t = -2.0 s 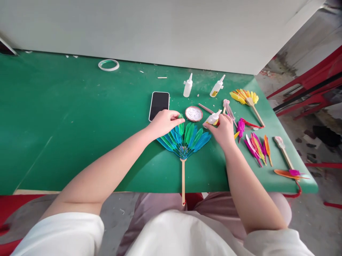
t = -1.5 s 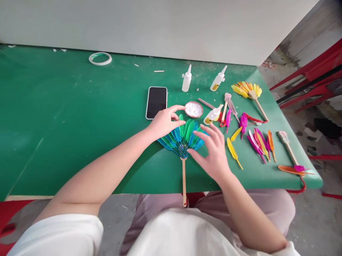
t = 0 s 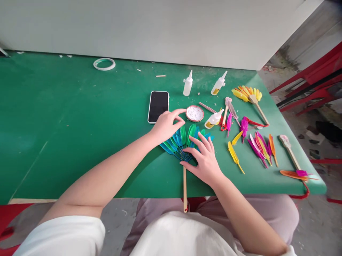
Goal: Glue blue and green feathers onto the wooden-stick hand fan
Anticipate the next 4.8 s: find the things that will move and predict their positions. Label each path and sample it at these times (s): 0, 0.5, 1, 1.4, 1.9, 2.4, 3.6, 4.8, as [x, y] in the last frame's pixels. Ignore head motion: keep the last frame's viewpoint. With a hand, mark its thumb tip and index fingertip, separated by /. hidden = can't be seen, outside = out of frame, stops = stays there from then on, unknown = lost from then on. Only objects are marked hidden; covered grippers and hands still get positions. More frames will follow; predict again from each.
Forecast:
left hand: [184, 121]/[186, 109] [187, 129]/[193, 116] [188, 129]/[194, 117] [187, 129]/[194, 118] [192, 128]/[203, 119] [191, 132]/[198, 125] [188, 131]/[194, 118] [192, 132]/[194, 123]

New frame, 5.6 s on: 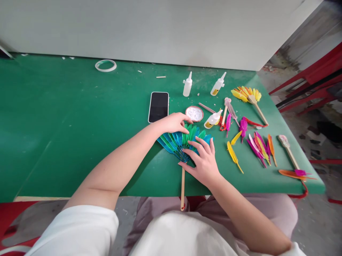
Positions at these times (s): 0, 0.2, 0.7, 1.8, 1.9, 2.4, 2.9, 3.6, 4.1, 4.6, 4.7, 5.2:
blue and green feather hand fan: [184, 151] [184, 151] [184, 151] [184, 151] [184, 151] [184, 151] [191, 162] [201, 170] [199, 168] [196, 163] [192, 160] [190, 157]
left hand: [189, 133]/[192, 124] [189, 133]/[192, 125] [189, 134]/[192, 125] [181, 116]/[185, 111] [173, 114]/[176, 108] [165, 160]/[153, 148] [197, 174]/[188, 172] [205, 181]/[196, 174] [204, 180]/[196, 172] [201, 176]/[193, 170] [196, 170]/[190, 166] [196, 169]/[183, 152]
right hand: [181, 162]/[183, 151] [180, 162]/[183, 151] [180, 161]/[183, 151] [181, 162]/[183, 151] [181, 162]/[185, 152] [184, 171]/[188, 177] [234, 172]/[234, 162] [221, 158]/[228, 159] [225, 154]/[223, 148] [240, 144]/[231, 141] [261, 142]/[250, 138] [252, 156]/[247, 146]

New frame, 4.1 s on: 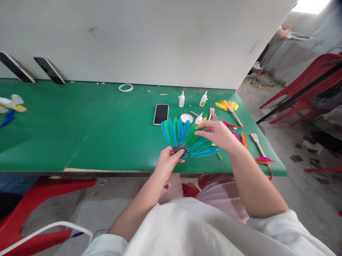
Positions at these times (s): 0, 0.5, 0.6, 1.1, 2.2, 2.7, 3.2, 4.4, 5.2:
blue and green feather hand fan: [183, 144] [182, 143] [180, 142] [178, 140] [198, 163] [192, 154] [188, 156] [182, 143] [184, 144]
left hand: [185, 150]/[182, 149] [184, 149]/[181, 149] [182, 147]/[179, 147] [181, 145]/[175, 139] [179, 163]/[183, 158] [176, 159]/[180, 155] [174, 155]/[175, 151] [185, 151]/[180, 158] [185, 152]/[182, 158]
right hand: [195, 132]/[196, 131] [202, 126]/[201, 127] [212, 124]/[210, 124] [209, 133]/[209, 129] unknown

